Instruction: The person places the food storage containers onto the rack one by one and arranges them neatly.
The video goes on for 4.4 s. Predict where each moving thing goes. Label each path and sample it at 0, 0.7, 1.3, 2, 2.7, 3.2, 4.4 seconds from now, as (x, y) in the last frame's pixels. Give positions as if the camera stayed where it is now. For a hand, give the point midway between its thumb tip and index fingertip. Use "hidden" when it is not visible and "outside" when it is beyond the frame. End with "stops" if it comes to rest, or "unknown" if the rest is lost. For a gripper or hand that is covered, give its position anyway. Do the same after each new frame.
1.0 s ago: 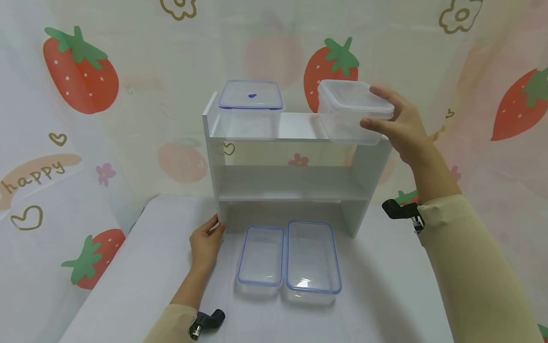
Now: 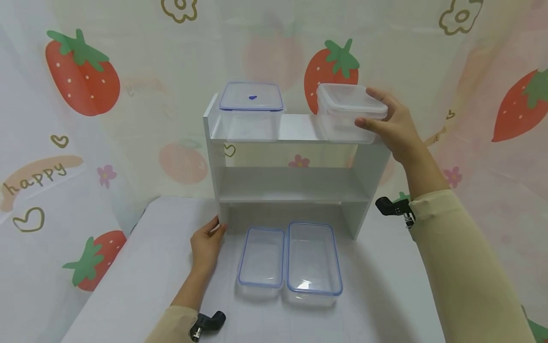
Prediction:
right hand: (352, 111) (353, 110) (360, 111) (371, 125) (365, 162) (354, 196) (332, 244)

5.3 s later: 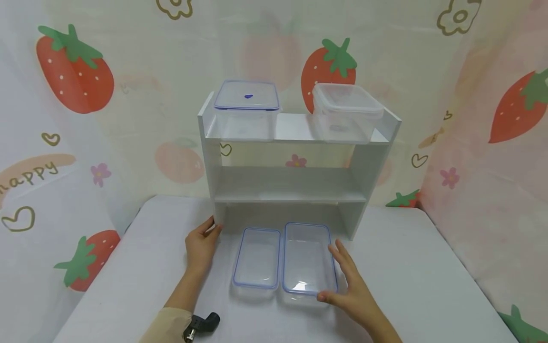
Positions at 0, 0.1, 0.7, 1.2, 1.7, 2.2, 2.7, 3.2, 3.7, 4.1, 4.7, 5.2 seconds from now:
right hand: (317, 264) (315, 267) (309, 272) (307, 274) (306, 273) (306, 274) (309, 272) (310, 270) (313, 269) stops

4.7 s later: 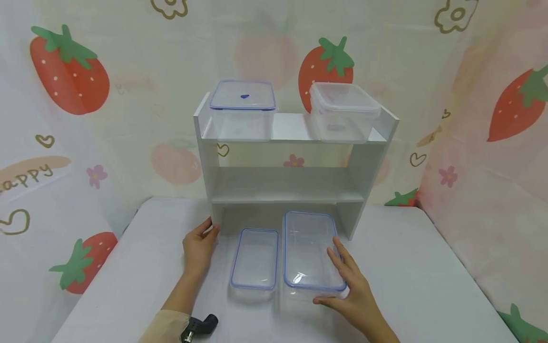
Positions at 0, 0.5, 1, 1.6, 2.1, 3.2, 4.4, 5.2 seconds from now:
larger clear container with blue-rimmed lid: (313, 258) (308, 257) (300, 257) (294, 240) (285, 227) (266, 202) (254, 186) (247, 179)
right hand: (315, 268) (312, 268) (306, 269) (301, 254) (293, 240) (275, 213) (260, 193) (253, 185)

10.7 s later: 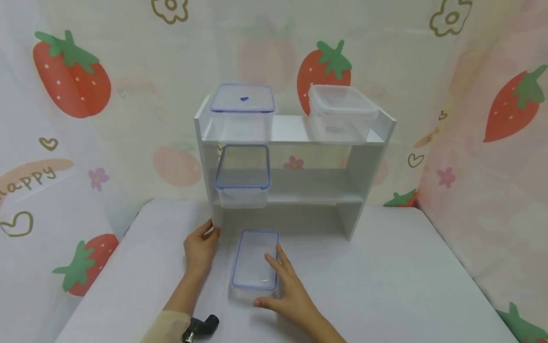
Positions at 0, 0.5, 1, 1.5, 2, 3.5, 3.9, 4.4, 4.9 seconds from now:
smaller clear container with blue-rimmed lid: (255, 264) (255, 264) (255, 264) (255, 264) (255, 264) (255, 257) (256, 254) (268, 246) (287, 236)

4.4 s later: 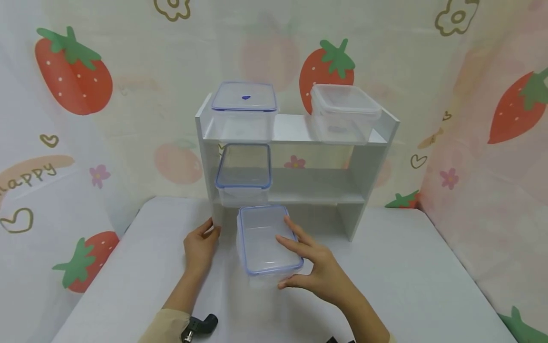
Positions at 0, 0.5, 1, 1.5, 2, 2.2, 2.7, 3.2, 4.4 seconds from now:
smaller clear container with blue-rimmed lid: (268, 246) (288, 236) (308, 228) (325, 214) (332, 199) (335, 195) (336, 186) (335, 179) (330, 176)
right hand: (275, 256) (294, 247) (313, 240) (329, 226) (335, 210) (336, 205) (335, 193) (335, 186) (329, 181)

